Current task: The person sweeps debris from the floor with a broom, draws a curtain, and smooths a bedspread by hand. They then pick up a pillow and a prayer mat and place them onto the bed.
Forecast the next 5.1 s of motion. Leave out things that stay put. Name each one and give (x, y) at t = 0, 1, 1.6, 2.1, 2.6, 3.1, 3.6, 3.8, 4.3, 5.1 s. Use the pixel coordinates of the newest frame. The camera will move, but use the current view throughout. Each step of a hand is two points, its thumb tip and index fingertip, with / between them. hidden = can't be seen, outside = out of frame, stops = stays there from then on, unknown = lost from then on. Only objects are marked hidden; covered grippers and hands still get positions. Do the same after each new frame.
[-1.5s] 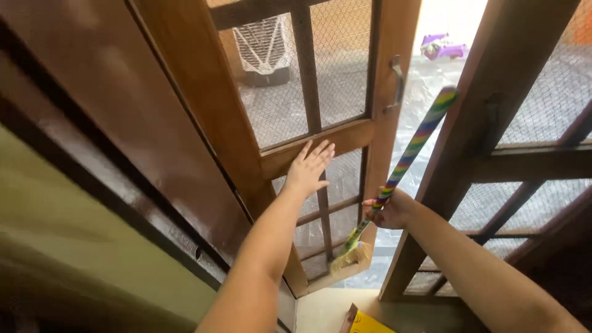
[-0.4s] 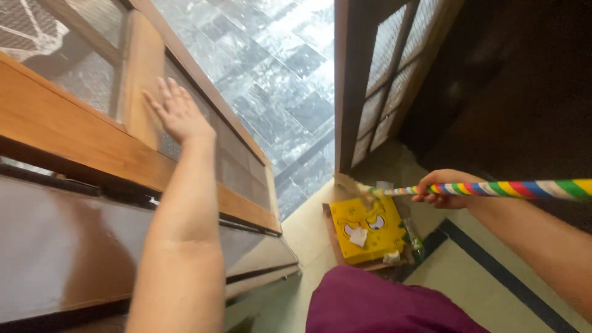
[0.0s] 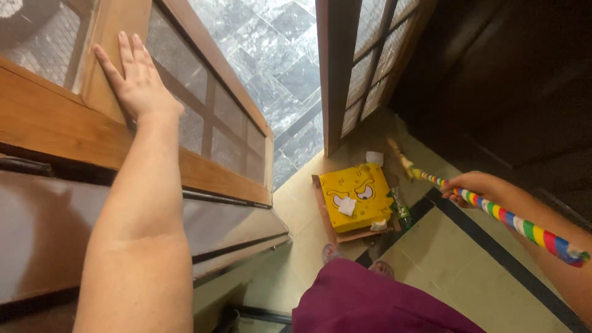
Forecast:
broom with multicolored striped handle: (453, 189) (405, 213) (426, 206) (395, 219) (371, 201) (441, 199) (450, 188) (431, 185) (431, 195) (435, 190)
wooden screen door: (153, 97) (165, 113) (163, 111) (157, 115) (152, 118) (155, 102) (149, 101) (150, 105) (158, 104) (158, 96)
yellow cartoon-face cardboard box: (355, 199) (313, 206) (315, 211) (315, 203) (316, 214) stops
white paper square: (375, 158) (342, 163) (345, 168) stops
green plastic bottle: (401, 211) (350, 214) (352, 226) (352, 226) (352, 226) hidden hidden hidden hidden hidden
right hand: (437, 200)/(436, 204) (406, 216)/(399, 213) (443, 220)/(432, 206) (396, 228)/(387, 220) (378, 212)/(365, 197) (451, 213)/(436, 199) (467, 203)/(462, 189) (446, 201)/(434, 184) (441, 211)/(434, 205) (448, 202)/(436, 186)

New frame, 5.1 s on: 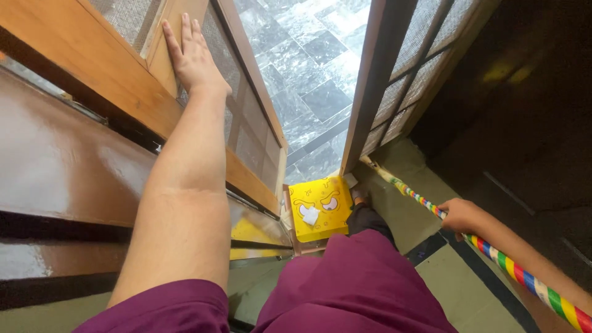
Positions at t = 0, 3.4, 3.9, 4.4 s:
broom with multicolored striped handle: (437, 212) (348, 180) (352, 176) (399, 185)
wooden screen door: (194, 83) hidden (153, 106) (171, 82)
yellow cartoon-face cardboard box: (320, 209) (298, 157) (296, 143) (305, 146)
white paper square: (351, 179) (318, 138) (334, 133) (334, 133)
right hand: (448, 224)/(437, 209) (352, 184)/(351, 182) (361, 179)/(356, 179) (416, 195)/(399, 185)

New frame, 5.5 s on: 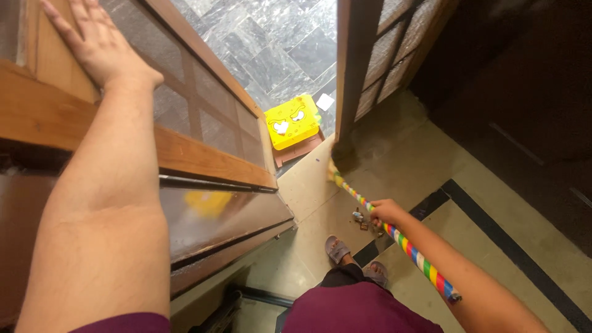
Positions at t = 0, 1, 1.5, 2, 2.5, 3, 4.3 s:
broom with multicolored striped handle: (372, 209) (369, 228) (367, 209) (383, 197) (500, 231) (428, 227) (437, 157)
wooden screen door: (130, 79) (138, 80) (141, 80) (135, 84) (139, 70) (146, 61) (227, 8)
right hand: (374, 218)/(368, 211) (380, 240)/(371, 233) (379, 219)/(366, 202) (398, 215)/(389, 202) (502, 250)/(496, 228) (435, 244)/(429, 224) (422, 165)/(424, 159)

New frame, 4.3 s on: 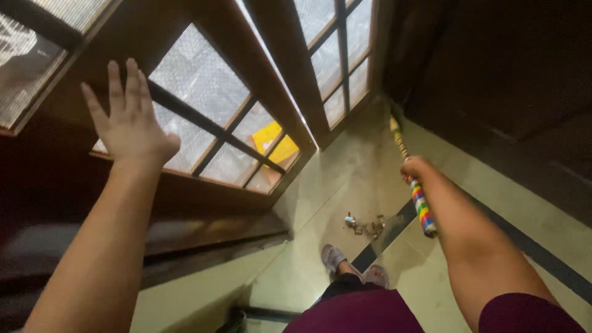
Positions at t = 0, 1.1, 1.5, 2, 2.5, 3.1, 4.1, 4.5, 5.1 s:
broom with multicolored striped handle: (407, 165) (447, 297) (357, 262) outside (351, 294) outside outside outside (576, 248)
wooden screen door: (130, 79) (145, 59) stops
small pile of debris: (364, 226) (364, 226) (364, 226) (364, 226) (353, 209) (337, 196) stops
left hand: (170, 134)/(136, 69) (292, 225)/(287, 182) (274, 228)/(275, 188) (283, 234)/(294, 196) (281, 232)/(290, 195) (293, 238)/(300, 200) (312, 225)/(317, 187) (364, 193)/(368, 154) (469, 148)/(486, 101)
right hand: (394, 174)/(395, 168) (438, 316)/(437, 313) (354, 279)/(356, 269) outside (346, 305)/(347, 300) outside outside outside (576, 262)/(567, 240)

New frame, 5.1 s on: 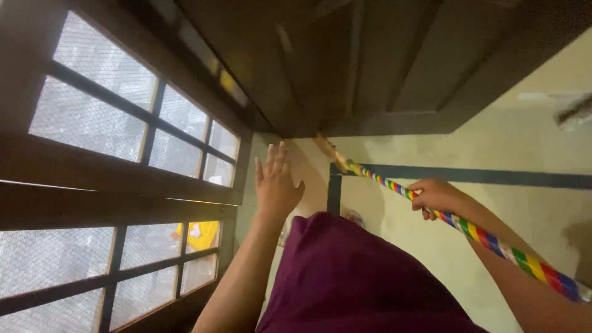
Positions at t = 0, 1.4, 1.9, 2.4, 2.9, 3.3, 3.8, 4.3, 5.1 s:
broom with multicolored striped handle: (412, 195) (441, 204) (463, 272) (430, 293) (456, 313) outside outside (509, 257) (404, 212)
left hand: (298, 183)/(283, 148) (297, 268)/(266, 246) outside outside outside outside outside outside outside
right hand: (414, 207)/(406, 191) (453, 220)/(447, 212) (461, 276)/(463, 278) (448, 311)/(432, 293) outside/(459, 324) outside outside (512, 282)/(512, 281) (412, 227)/(409, 225)

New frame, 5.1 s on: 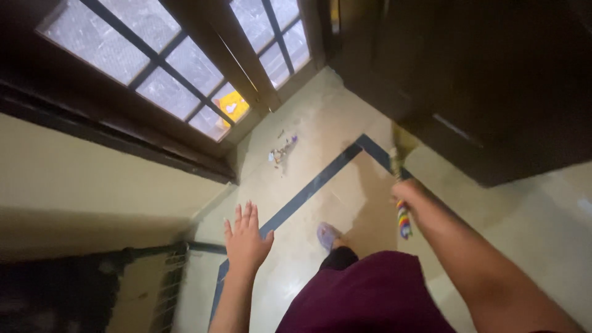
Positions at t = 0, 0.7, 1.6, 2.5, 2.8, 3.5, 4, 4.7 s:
broom with multicolored striped handle: (399, 178) (388, 100) (360, 84) (342, 80) (361, 110) (311, 138) (371, 192) (272, 169)
left hand: (267, 233)/(250, 204) (267, 155)/(240, 138) (341, 195)/(305, 202) (394, 217)/(360, 235) (407, 222)/(377, 246) (417, 216)/(401, 254) (412, 196)/(401, 235) (423, 192)/(407, 231)
right hand: (395, 191)/(394, 191) (400, 117)/(401, 116) (375, 89)/(375, 90) (367, 78)/(346, 80) (380, 102)/(357, 111) (326, 126)/(326, 122) (375, 176)/(371, 194) (285, 163)/(286, 160)

